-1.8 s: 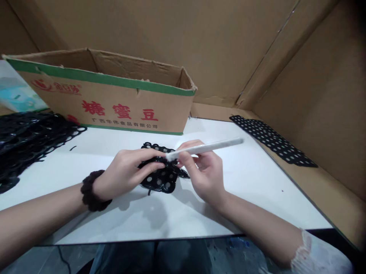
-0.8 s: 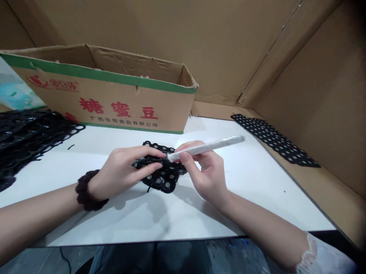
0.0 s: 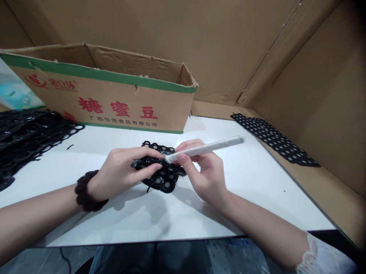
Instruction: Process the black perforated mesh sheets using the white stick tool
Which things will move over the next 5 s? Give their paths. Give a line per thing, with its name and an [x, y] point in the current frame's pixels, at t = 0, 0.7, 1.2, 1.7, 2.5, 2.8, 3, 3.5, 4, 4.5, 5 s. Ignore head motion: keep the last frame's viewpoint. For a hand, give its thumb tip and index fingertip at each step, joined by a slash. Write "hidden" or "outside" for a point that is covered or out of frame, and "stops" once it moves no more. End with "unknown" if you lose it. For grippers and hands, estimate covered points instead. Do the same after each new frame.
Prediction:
white stick tool: [204, 149] [201, 159] [200, 145] [201, 144] [203, 149] [205, 152] [205, 151] [207, 153] [211, 143] [211, 146] [213, 150]
small black perforated mesh sheet: [160, 169] [158, 171] [160, 168] [159, 166] [156, 167] [156, 168] [156, 168] [160, 168] [154, 160] stops
left hand: [160, 165]/[162, 158] [160, 165]/[161, 162] [157, 160]/[161, 153] [152, 162]/[159, 151] [157, 164]/[160, 160] [158, 166]/[161, 161] [159, 166]/[160, 163] [160, 165]/[162, 163] [155, 157]/[156, 152] [157, 159]/[162, 152] [156, 159]/[162, 156]
right hand: [180, 155]/[175, 157] [173, 162]/[169, 167] [181, 146]/[178, 149] [179, 148]/[175, 151] [178, 156]/[173, 157] [177, 159]/[174, 161] [177, 158]/[173, 161] [175, 161]/[172, 164] [185, 147]/[183, 150] [185, 151]/[180, 154] [182, 157]/[178, 157]

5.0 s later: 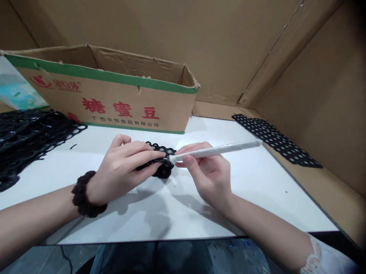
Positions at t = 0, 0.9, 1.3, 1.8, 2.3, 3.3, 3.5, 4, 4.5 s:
white stick tool: [214, 151] [214, 170] [205, 164] [207, 137] [233, 129] [204, 151] [202, 150] [204, 151] [208, 157]
small black perforated mesh sheet: [157, 163] [158, 162] [158, 162] [159, 159] [165, 158] [168, 175] [167, 175] [168, 175] [169, 178]
left hand: [158, 159]/[164, 156] [161, 165]/[162, 165] [161, 167]/[162, 164] [163, 163]/[162, 150] [160, 155]/[163, 143] [160, 163]/[160, 168] [161, 163]/[161, 168] [162, 164]/[160, 170] [164, 168]/[154, 174]
right hand: [184, 157]/[180, 157] [178, 164]/[172, 167] [175, 165]/[170, 167] [184, 144]/[183, 147] [217, 123]/[208, 132] [179, 155]/[174, 159] [178, 155]/[173, 160] [179, 157]/[174, 161] [178, 161]/[171, 167]

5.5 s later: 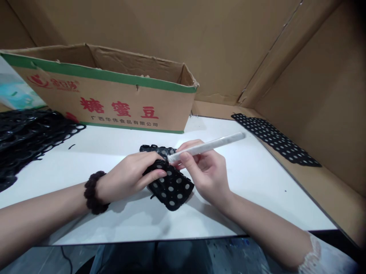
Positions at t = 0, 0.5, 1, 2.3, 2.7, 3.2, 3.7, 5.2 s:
white stick tool: [206, 147] [205, 151] [208, 158] [210, 146] [208, 149] [206, 153] [208, 145] [210, 161]
small black perforated mesh sheet: [166, 180] [165, 180] [165, 181] [164, 173] stops
right hand: [181, 155]/[177, 156] [179, 158]/[175, 160] [175, 165]/[171, 170] [183, 156]/[180, 158] [181, 158]/[178, 161] [177, 161]/[174, 166] [181, 157]/[179, 159] [176, 169]/[173, 172]

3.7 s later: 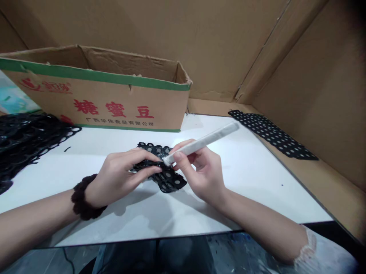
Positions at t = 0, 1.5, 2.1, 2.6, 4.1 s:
white stick tool: [201, 143] [202, 159] [211, 134] [197, 144] [198, 147]
small black perforated mesh sheet: [160, 170] [158, 172] [155, 162] [151, 162] [153, 164]
left hand: [157, 168]/[157, 163] [157, 170]/[159, 168] [154, 159]/[155, 152] [159, 171]/[160, 157] [156, 166]/[158, 160]
right hand: [175, 155]/[173, 158] [169, 167]/[167, 171] [185, 139]/[182, 144] [173, 153]/[170, 154] [173, 156]/[168, 159]

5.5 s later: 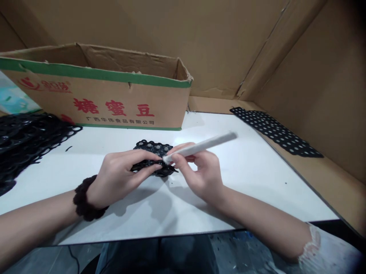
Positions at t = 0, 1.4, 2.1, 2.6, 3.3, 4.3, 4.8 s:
white stick tool: [200, 147] [198, 150] [194, 142] [198, 138] [197, 141] [198, 145] [197, 155]
left hand: [158, 166]/[158, 161] [158, 167]/[158, 162] [155, 158]/[156, 153] [153, 159]/[154, 151] [157, 161]/[161, 154] [161, 165]/[160, 162] [159, 164]/[159, 165]
right hand: [174, 157]/[169, 159] [171, 159]/[168, 163] [174, 145]/[172, 152] [177, 142]/[177, 148] [174, 150]/[172, 154] [172, 154]/[168, 159] [170, 160]/[165, 165]

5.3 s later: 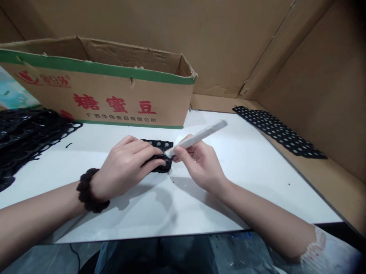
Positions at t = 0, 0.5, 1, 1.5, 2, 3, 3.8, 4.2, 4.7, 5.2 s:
white stick tool: [196, 139] [201, 136] [214, 127] [229, 129] [208, 144] [216, 151] [217, 157] [209, 159] [213, 139] [216, 145]
small black perforated mesh sheet: [156, 160] [154, 154] [162, 154] [164, 160] [168, 169] [169, 173] [167, 171] [167, 173] [166, 166] [168, 174]
left hand: [162, 160]/[161, 157] [161, 157]/[160, 145] [162, 166]/[155, 139] [158, 160]/[158, 153] [162, 167]/[167, 163] [161, 167]/[167, 163] [159, 165]/[166, 164] [160, 166]/[164, 167] [158, 161]/[163, 156] [163, 169]/[163, 159]
right hand: [174, 147]/[175, 153] [177, 144]/[172, 146] [192, 130]/[189, 137] [201, 130]/[194, 135] [180, 150]/[173, 152] [181, 157]/[175, 159] [179, 161]/[171, 164] [171, 164]/[165, 167] [186, 145]/[181, 148] [183, 152]/[179, 158]

